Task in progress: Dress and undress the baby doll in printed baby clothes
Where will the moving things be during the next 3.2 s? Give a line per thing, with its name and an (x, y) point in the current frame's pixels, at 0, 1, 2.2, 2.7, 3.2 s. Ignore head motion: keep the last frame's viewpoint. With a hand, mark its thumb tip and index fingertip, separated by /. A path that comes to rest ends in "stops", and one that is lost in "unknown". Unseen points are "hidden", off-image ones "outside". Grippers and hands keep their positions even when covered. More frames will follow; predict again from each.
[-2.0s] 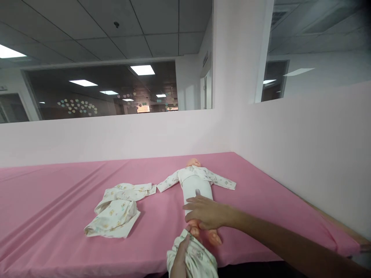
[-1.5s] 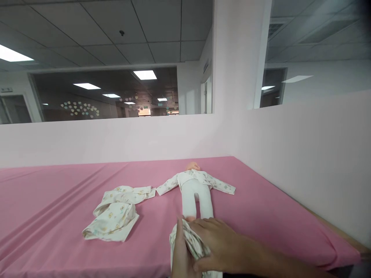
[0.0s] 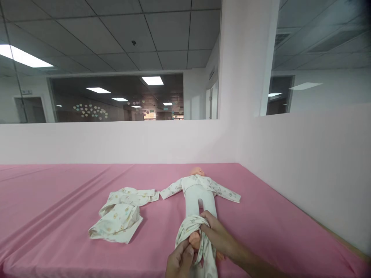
white baby pants with green print: (194, 236) (195, 233) (197, 224) (217, 224) (213, 224)
left hand: (191, 246)/(193, 241) (185, 214)/(187, 213) (196, 244)/(193, 231) (182, 230)/(181, 222) unknown
right hand: (202, 223)/(201, 226) (201, 209)/(199, 211) unknown

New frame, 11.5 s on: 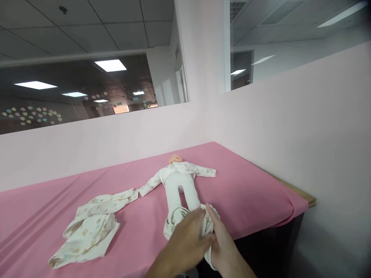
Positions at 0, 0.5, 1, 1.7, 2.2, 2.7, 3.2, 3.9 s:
white baby pants with green print: (188, 220) (189, 221) (194, 216) (186, 218) (184, 223) (188, 213) (184, 208) (182, 202)
left hand: (207, 228)/(207, 208) (198, 220)/(200, 226) (192, 210)/(193, 212) (169, 215)/(173, 217) (163, 234)/(171, 222) (171, 213)/(169, 219) (164, 186)/(158, 195) (161, 175)/(160, 185)
right hand: (205, 205)/(195, 206) (202, 206)/(200, 217) unknown

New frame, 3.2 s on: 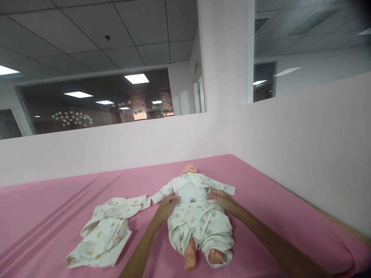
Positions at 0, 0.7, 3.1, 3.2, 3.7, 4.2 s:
white baby pants with green print: (200, 225) (197, 217) (197, 223) (199, 224) (200, 222) (201, 222)
left hand: (180, 197)/(172, 206) (176, 184)/(175, 194) (184, 252)/(183, 237) (188, 247)/(186, 235) (181, 248)/(185, 236) (181, 254)/(186, 242)
right hand: (208, 191)/(212, 200) (205, 184)/(209, 191) (198, 216)/(203, 224) (196, 205)/(199, 213) (197, 194)/(196, 198) (202, 198)/(202, 198)

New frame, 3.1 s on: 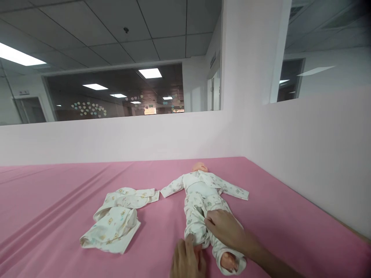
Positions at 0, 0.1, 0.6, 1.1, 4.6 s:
left hand: (193, 251)/(192, 235) (198, 246)/(196, 234) (190, 246)/(194, 235) (190, 252)/(196, 241) (181, 177)/(189, 177)
right hand: (210, 216)/(215, 226) (208, 205)/(211, 213) (210, 193)/(208, 198) (214, 198)/(214, 198) (186, 188)/(187, 192)

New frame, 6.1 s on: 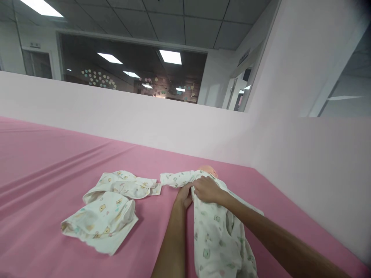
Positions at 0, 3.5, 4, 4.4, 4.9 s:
white baby pants with green print: (219, 232) (217, 232) (221, 232) (226, 241) (226, 241)
white baby shirt with green print: (200, 175) (200, 175) (200, 175) (211, 182) (211, 186)
right hand: (198, 190)/(198, 195) (235, 199)/(229, 199) (235, 196)/(231, 196) (237, 195)/(235, 194) (243, 196)/(238, 198)

